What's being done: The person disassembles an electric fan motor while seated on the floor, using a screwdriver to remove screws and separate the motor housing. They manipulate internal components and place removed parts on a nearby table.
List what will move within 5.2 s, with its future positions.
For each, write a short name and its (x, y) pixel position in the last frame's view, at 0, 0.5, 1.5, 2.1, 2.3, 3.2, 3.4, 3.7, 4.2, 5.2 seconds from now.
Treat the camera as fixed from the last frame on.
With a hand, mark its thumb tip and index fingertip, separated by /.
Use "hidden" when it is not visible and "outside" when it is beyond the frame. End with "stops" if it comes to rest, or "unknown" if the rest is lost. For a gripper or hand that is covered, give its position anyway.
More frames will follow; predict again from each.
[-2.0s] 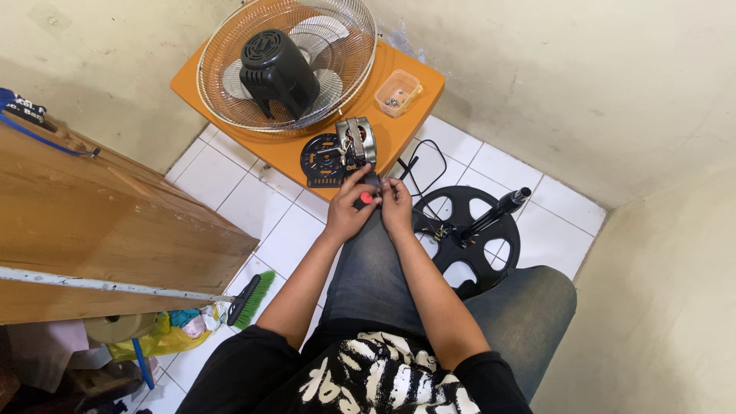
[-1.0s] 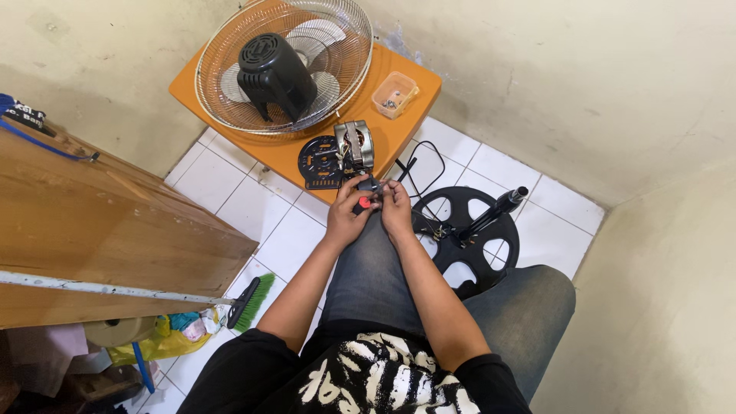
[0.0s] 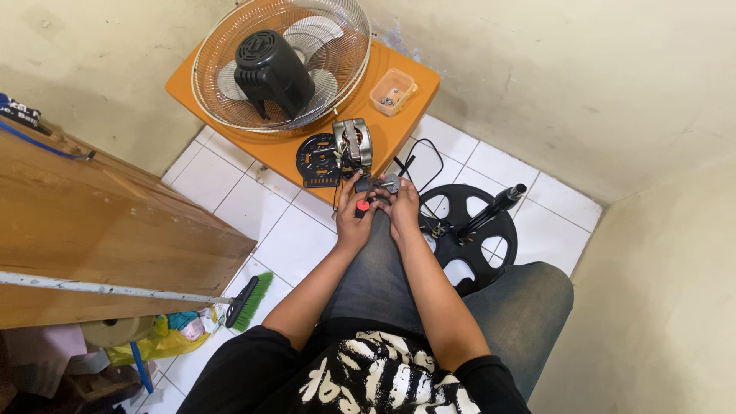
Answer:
red and black screwdriver: (362, 206) (358, 202) (363, 108) (398, 81) (396, 73) (385, 76) (387, 77) (392, 80) (406, 82) (395, 69)
round metal plate with bolt: (390, 184) (389, 184) (392, 168) (390, 174) (390, 174) (394, 173) (397, 171) (400, 154) (405, 138) (413, 105)
left hand: (377, 204)/(373, 195) (373, 198)/(369, 189) (365, 122)/(362, 111) (389, 96)/(387, 85) (392, 87)/(387, 75) (384, 94)/(378, 85) (382, 97)/(378, 88) (390, 99)/(384, 90) (400, 105)/(402, 80) (397, 90)/(387, 75)
right hand: (404, 180)/(393, 179) (404, 180)/(393, 179) (404, 163)/(395, 164) (401, 165)/(394, 167) (401, 167)/(394, 169) (406, 167)/(400, 168) (409, 165)/(403, 166) (413, 144)/(407, 145) (410, 92)/(400, 93) (427, 99)/(413, 99)

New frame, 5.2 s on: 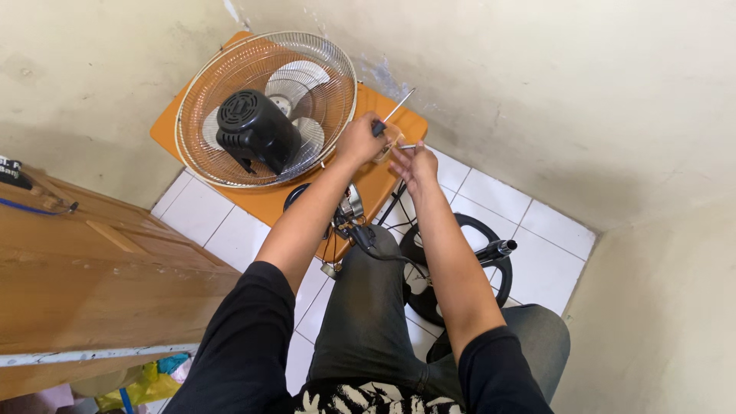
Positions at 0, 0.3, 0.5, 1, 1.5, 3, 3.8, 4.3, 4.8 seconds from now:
red and black screwdriver: (388, 117) (387, 115) (387, 123) (351, 245) (351, 245) (342, 248) stops
round metal plate with bolt: (407, 147) (412, 179) (405, 205) (384, 235) (385, 242) (384, 247) (380, 255) stops
left hand: (390, 139)/(380, 123) (391, 132)/(380, 116) (396, 136)/(392, 132) (368, 253)/(368, 252) (367, 254)/(366, 253) (359, 253)/(357, 250) (358, 250)/(351, 244) (354, 253)/(343, 242) (353, 251)/(341, 240)
right hand: (421, 142)/(408, 141) (426, 166)/(418, 167) (414, 195)/(408, 195) (368, 232)/(383, 228) (364, 241)/(385, 235) (362, 251)/(381, 244) (359, 253)/(377, 235) (359, 256)/(372, 242) (359, 259)/(374, 245)

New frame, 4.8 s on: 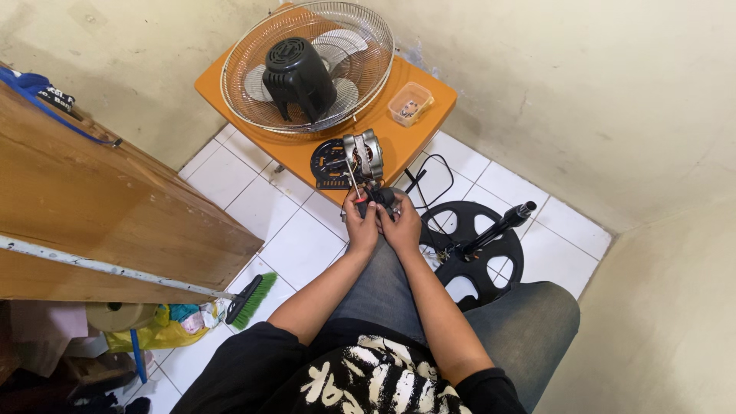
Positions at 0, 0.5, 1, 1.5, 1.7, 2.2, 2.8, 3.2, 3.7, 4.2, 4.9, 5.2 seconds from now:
red and black screwdriver: (358, 193) (347, 197) (334, 189) (358, 97) (356, 87) (335, 125) (341, 152) (343, 145) (353, 138) stops
metal fan motor with black neck bracket: (363, 156) (363, 155) (366, 154) (366, 154) (366, 154) (362, 153) (360, 154) (364, 152) (371, 146) stops
round metal plate with bolt: (396, 209) (405, 198) (410, 181) (413, 116) (417, 105) (411, 107) stops
left hand: (372, 201)/(361, 190) (363, 203)/(356, 195) (355, 193)/(345, 186) (366, 116)/(360, 106) (364, 105)/(357, 94) (350, 142)/(337, 130) (357, 167)/(341, 147) (358, 159)/(345, 143) (373, 160)/(352, 142) (367, 164)/(351, 139) (371, 170)/(352, 138) (372, 169)/(353, 136)
right hand: (377, 205)/(392, 195) (406, 199)/(402, 191) (410, 180)/(404, 171) (412, 122)/(415, 114) (416, 103)/(419, 99) (385, 128)/(387, 117) (365, 154)/(376, 134) (367, 148)/(382, 130) (378, 140)/(385, 128) (372, 152)/(389, 132) (375, 155)/(391, 137) (383, 185)/(393, 179)

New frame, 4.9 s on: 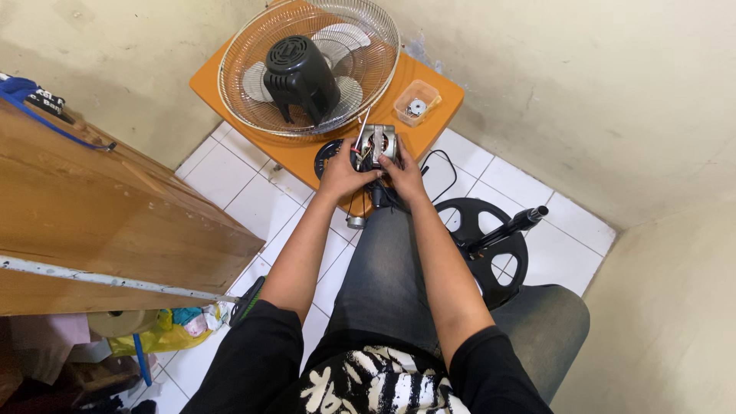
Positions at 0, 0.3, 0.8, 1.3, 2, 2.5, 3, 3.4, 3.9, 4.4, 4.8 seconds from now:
right hand: (381, 159)/(397, 139) (390, 190)/(401, 183) (371, 221)/(374, 220) (384, 188)/(397, 172) (387, 158)/(404, 144) stops

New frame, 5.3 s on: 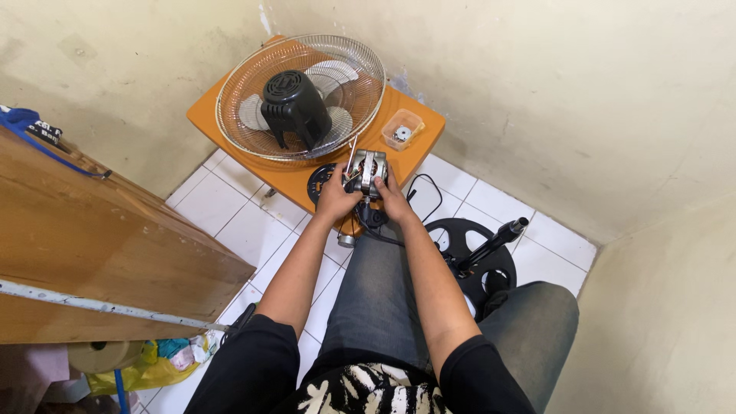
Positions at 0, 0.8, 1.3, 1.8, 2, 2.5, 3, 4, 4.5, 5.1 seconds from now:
left hand: (359, 193)/(348, 162) (359, 194)/(349, 163) (360, 194)/(350, 163) (359, 194)/(349, 163) (358, 195)/(348, 162) (362, 191)/(347, 162) (363, 196)/(343, 167) (364, 197)/(348, 170) (366, 199)/(349, 175) (361, 200)/(347, 178)
right hand: (375, 175)/(388, 162) (375, 175)/(389, 162) (376, 175)/(388, 161) (376, 176)/(388, 162) (375, 175)/(388, 161) (380, 174)/(386, 164) (381, 173)/(384, 162) (376, 169)/(385, 154) (383, 165)/(387, 159) (372, 207)/(387, 195)

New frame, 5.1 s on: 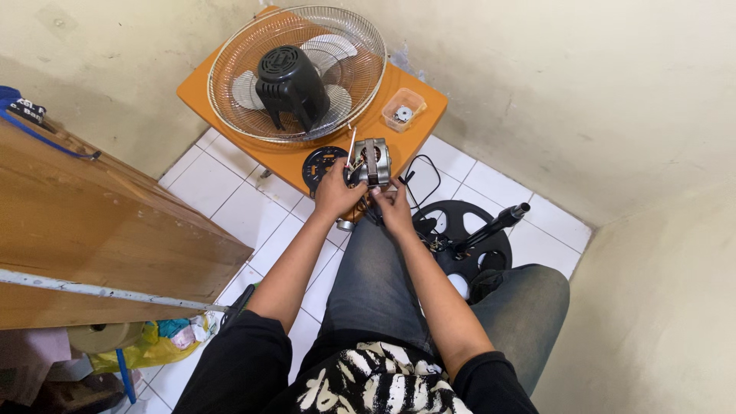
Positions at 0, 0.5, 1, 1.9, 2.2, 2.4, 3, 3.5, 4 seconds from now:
red and black screwdriver: (350, 155) (345, 156) (341, 158) (361, 198) (361, 199) (360, 204) (326, 190) (315, 145) (333, 146)
left hand: (365, 184)/(350, 161) (365, 180)/(346, 163) (362, 173)/(344, 165) (361, 166)/(362, 172) (356, 168)/(361, 174) (354, 169)/(361, 177) (340, 188)/(337, 193) (338, 159)/(328, 157) (356, 166)/(340, 161)
right hand: (375, 192)/(390, 179) (376, 189)/(387, 169) (376, 176)/(389, 163) (367, 140)/(387, 126) (354, 138)/(366, 119) (351, 140)/(361, 125) (357, 141)/(366, 134) (362, 144)/(367, 137) (353, 169)/(381, 140)

